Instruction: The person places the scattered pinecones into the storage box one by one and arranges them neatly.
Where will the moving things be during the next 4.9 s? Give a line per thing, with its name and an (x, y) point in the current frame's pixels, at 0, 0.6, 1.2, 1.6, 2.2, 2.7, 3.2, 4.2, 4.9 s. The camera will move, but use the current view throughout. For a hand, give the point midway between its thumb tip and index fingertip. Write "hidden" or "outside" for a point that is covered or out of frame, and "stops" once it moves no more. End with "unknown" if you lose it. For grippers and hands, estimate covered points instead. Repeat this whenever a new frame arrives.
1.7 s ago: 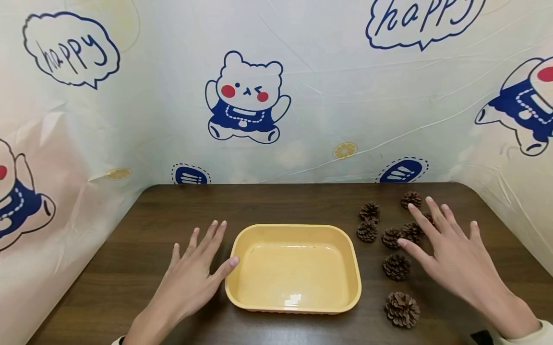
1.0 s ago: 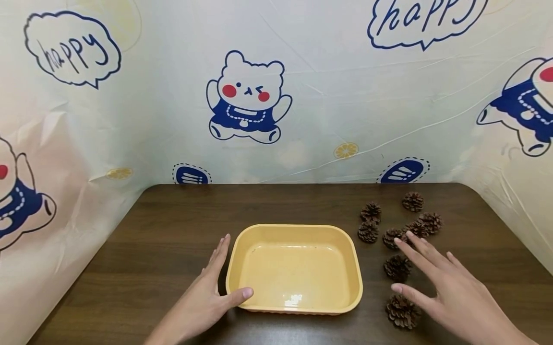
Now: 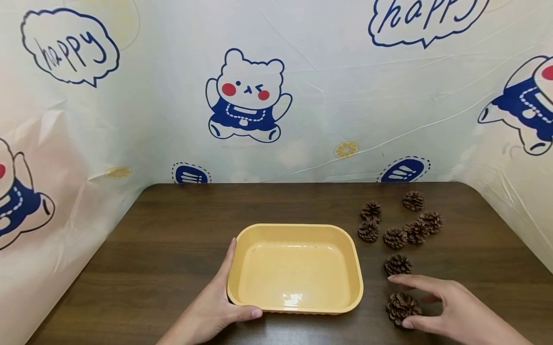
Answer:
brown pinecone: (403, 310) (403, 310) (402, 310) (396, 308) (390, 301) (372, 288) (336, 266) (272, 242) (259, 247)
right hand: (389, 301) (393, 307) (395, 310) (388, 307) (379, 302) (361, 288) (324, 266) (262, 243) (248, 247)

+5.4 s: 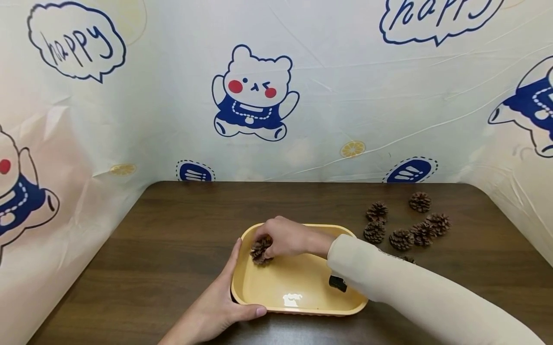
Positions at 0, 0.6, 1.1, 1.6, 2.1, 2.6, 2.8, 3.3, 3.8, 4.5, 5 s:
right hand: (249, 252) (247, 253) (248, 252) (249, 251) (252, 248) (261, 238) (269, 234) (295, 227) (331, 229) (373, 242) (392, 253)

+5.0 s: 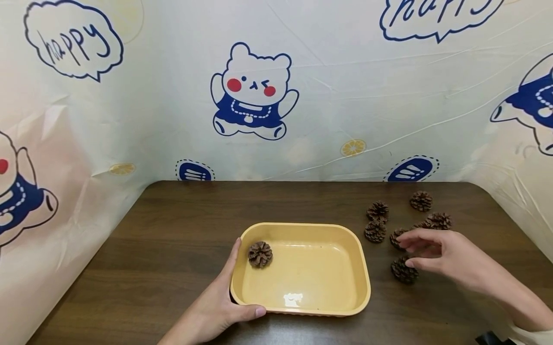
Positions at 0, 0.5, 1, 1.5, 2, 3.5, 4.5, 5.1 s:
brown pinecone: (404, 269) (404, 269) (404, 269) (403, 269) (405, 269) (361, 245) (316, 250) (292, 262)
right hand: (392, 253) (397, 258) (398, 263) (399, 266) (400, 267) (356, 247) (310, 249) (287, 261)

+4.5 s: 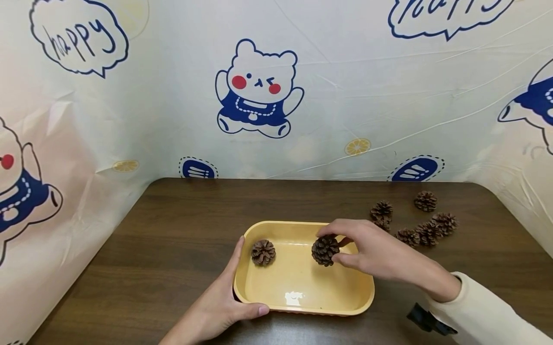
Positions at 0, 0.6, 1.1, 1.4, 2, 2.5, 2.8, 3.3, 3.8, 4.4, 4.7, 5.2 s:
brown pinecone: (326, 250) (301, 262) (286, 269) (279, 272) (270, 283) (265, 287) (263, 288) (262, 286) (262, 283) stops
right hand: (314, 249) (291, 260) (276, 267) (270, 270) (259, 279) (255, 282) (252, 283) (252, 282) (252, 279) stops

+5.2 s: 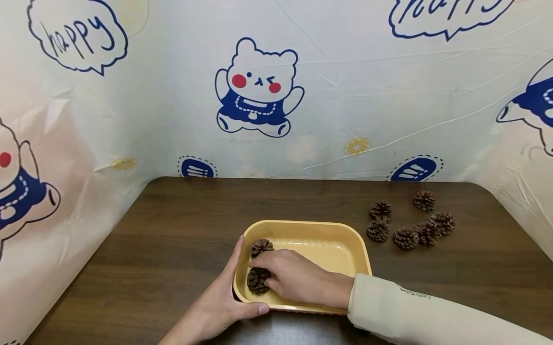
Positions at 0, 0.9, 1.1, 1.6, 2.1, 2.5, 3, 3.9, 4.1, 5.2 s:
right hand: (249, 275) (252, 269) (254, 267) (268, 262) (292, 253) (312, 245) (334, 236) (360, 222) (362, 222) (366, 226)

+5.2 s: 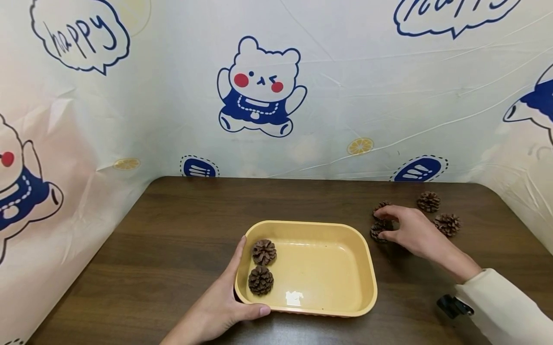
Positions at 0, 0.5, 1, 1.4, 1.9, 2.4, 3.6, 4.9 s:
brown pinecone: (381, 230) (380, 230) (381, 230) (381, 230) (381, 228) (378, 223) (359, 219) (307, 238)
right hand: (369, 227) (372, 228) (372, 228) (372, 228) (370, 226) (366, 222) (350, 218) (299, 238)

